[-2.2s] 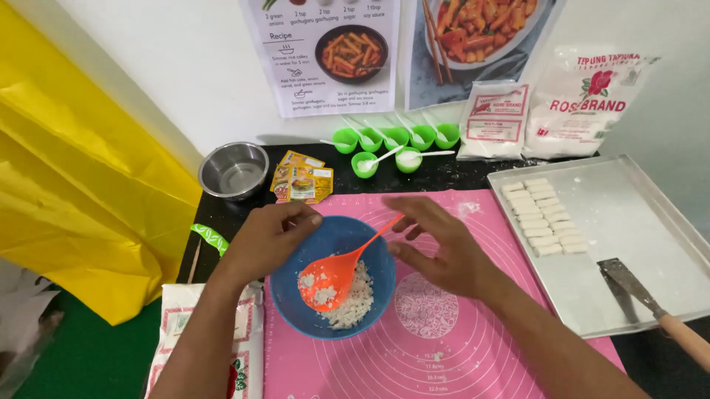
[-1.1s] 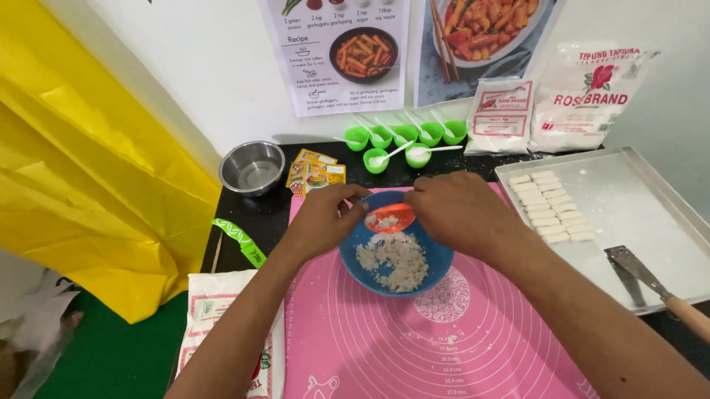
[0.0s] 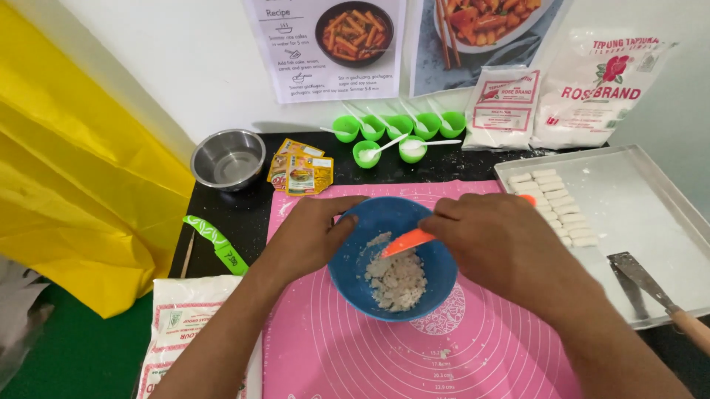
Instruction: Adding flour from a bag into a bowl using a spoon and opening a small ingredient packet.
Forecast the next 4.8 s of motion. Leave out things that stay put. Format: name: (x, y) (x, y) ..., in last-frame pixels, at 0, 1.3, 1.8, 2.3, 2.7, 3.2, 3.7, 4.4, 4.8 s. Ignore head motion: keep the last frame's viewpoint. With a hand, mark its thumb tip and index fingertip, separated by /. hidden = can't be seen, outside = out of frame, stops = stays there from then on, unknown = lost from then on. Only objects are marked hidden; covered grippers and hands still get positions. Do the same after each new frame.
orange mixing spoon: (413, 238) (407, 250) (402, 223) (395, 264) (409, 257) (408, 261) (417, 253) stops
left hand: (354, 217)/(376, 203) (348, 217)/(364, 195) (349, 217)/(364, 194) (346, 221)/(369, 196) (352, 218)/(375, 196) (356, 221)/(376, 199) (329, 188)/(338, 209) (341, 204)/(347, 200) (338, 203)/(345, 198)
right hand: (448, 237)/(434, 240) (433, 236)/(426, 240) (426, 218)/(425, 223) (423, 255)/(417, 258) (422, 258)/(428, 256) (405, 238)/(415, 226) (470, 147)/(473, 146) (531, 105)/(543, 96) (525, 104)/(525, 106)

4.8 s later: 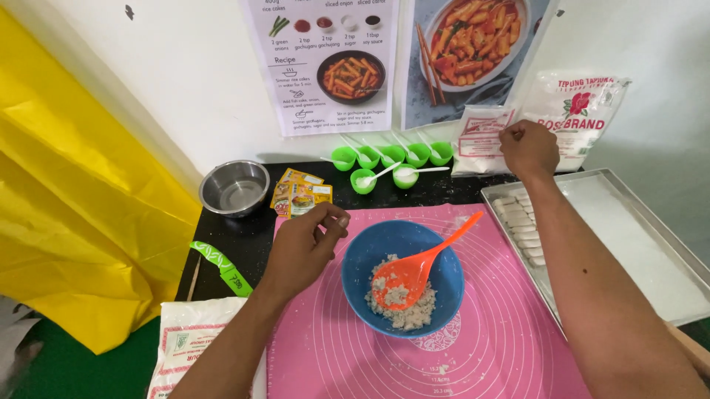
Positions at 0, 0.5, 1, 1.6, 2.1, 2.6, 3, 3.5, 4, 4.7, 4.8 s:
small Rose Brand rice flour bag: (484, 141) (503, 118) (421, 121) (397, 149) (394, 145) (389, 152) (393, 146) (386, 140) (381, 139) (387, 138) (387, 137)
left hand: (342, 222)/(348, 218) (341, 217)/(345, 207) (420, 193)/(378, 135) (383, 187)/(372, 152) (374, 181)/(348, 142) (360, 169)/(346, 147) (360, 168)/(349, 149) (350, 163)/(343, 148) (343, 161)/(338, 153) (379, 196)/(327, 138) (380, 194)/(327, 136)
right hand: (505, 134)/(505, 136) (534, 122)/(525, 125) (462, 117)/(458, 122) (452, 125)/(446, 111) (456, 140)/(451, 129) (451, 143)/(447, 137) (453, 138)/(446, 141) (451, 118)/(448, 122) (436, 129)/(439, 134) (435, 146)/(436, 148) (434, 143)/(434, 147)

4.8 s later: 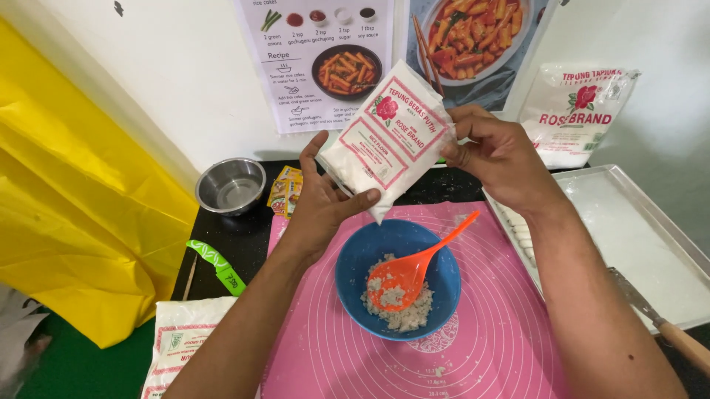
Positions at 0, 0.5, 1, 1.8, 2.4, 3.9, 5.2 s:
small Rose Brand rice flour bag: (387, 139) (369, 134) (370, 135) (371, 136) (370, 135) (364, 137) (363, 136)
clear plastic spoon: hidden hidden hidden hidden (616, 79) (620, 83) (663, 71)
left hand: (379, 198)/(326, 137) (368, 184)/(309, 134) (369, 188)/(310, 135) (369, 187)/(305, 134) (369, 184)/(306, 133) (362, 186)/(301, 135) (360, 182)/(293, 136)
right hand: (435, 146)/(436, 149) (561, 77)/(571, 66) (640, 78)/(629, 80) (613, 76)/(625, 90) (629, 67)/(649, 100) (638, 70)/(639, 77) outside

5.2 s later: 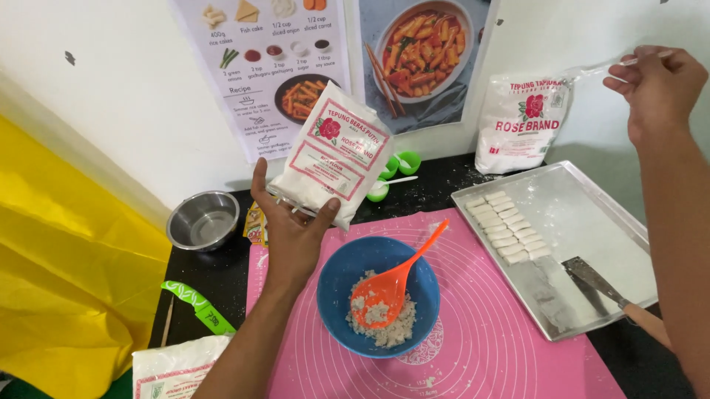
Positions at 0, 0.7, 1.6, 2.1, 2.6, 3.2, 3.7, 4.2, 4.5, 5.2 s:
small Rose Brand rice flour bag: (332, 155) (335, 151) (374, 185) (375, 193) (372, 189) (363, 187) (355, 185) (352, 185) (343, 185) (333, 184)
clear plastic spoon: (599, 70) (471, 126) (451, 192) (452, 190) (438, 195) (434, 193) (433, 188) (433, 186) (430, 186) (426, 186)
left hand: (333, 200)/(262, 162) (322, 194)/(258, 155) (328, 193)/(331, 174) (338, 185)/(322, 167) (358, 204)/(307, 162) (347, 200)/(295, 160) (337, 195)/(285, 158) (334, 194)/(282, 158) (313, 182)/(270, 160) (283, 176)/(289, 174)
right hand: (641, 50)/(640, 58) (532, 104)/(526, 116) (440, 195)/(434, 188) (449, 191)/(433, 197) (468, 180)/(450, 183) (467, 179)/(447, 180) (476, 171)/(454, 174) (475, 169)/(454, 171) stops

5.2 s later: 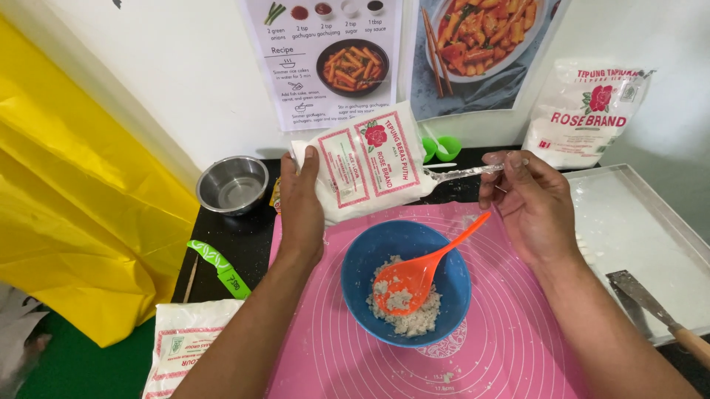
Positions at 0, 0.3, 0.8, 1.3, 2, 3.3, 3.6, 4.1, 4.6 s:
small Rose Brand rice flour bag: (362, 162) (346, 158) (333, 151) (339, 154) (348, 154) (370, 168) (376, 176) stops
clear plastic spoon: (457, 174) (459, 168) (434, 215) (424, 266) (464, 166) (446, 192) (446, 200) (447, 197) (451, 191)
left hand: (313, 148)/(319, 147) (292, 147)/(302, 145) (275, 154)/(262, 153) (282, 154)/(272, 149) (284, 151)/(304, 155) (311, 153)/(322, 158) (320, 157)/(328, 163) stops
right hand: (512, 156)/(490, 158) (531, 150)/(512, 153) (494, 179)/(479, 186) (472, 232)/(456, 236) (536, 150)/(529, 154) (484, 177)/(470, 184) (474, 187)/(457, 195) (486, 183)/(469, 187) (493, 174)/(477, 180)

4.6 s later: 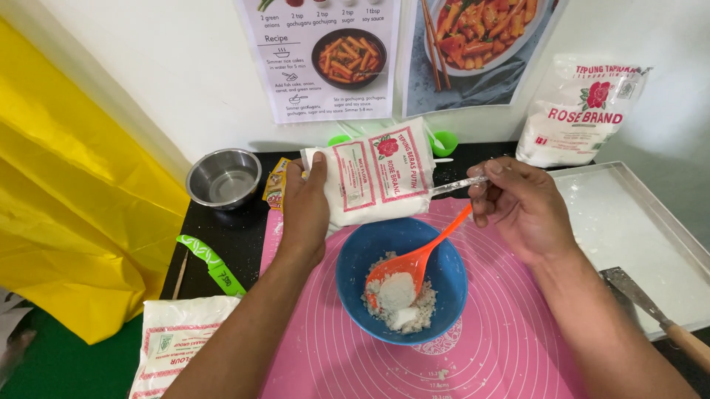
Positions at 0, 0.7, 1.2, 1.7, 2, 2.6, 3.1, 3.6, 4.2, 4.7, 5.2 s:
small Rose Brand rice flour bag: (372, 173) (356, 158) (329, 144) (334, 146) (342, 149) (353, 152) (394, 175) (390, 170) (386, 169) (383, 173) (381, 174)
clear plastic spoon: (450, 186) (452, 175) (459, 179) (427, 253) (463, 171) (464, 166) (462, 184) (463, 180) (457, 191) stops
left hand: (322, 153)/(325, 159) (285, 136)/(309, 143) (254, 147)/(284, 141) (261, 148)/(286, 141) (269, 147)/(296, 144) (282, 145)/(305, 143) (361, 149)/(358, 144) (340, 141)/(339, 138) (330, 146)/(343, 146) (331, 154)/(343, 159) (335, 154)/(339, 157)
right hand: (493, 170)/(477, 176) (508, 159)/(488, 163) (531, 151)/(512, 157) (485, 215)/(470, 221) (546, 149)/(527, 154) (537, 147)/(519, 155) (466, 188)/(458, 179) (490, 177)/(473, 173) (489, 178)/(473, 182) (500, 173)/(486, 174) (500, 168)/(487, 174)

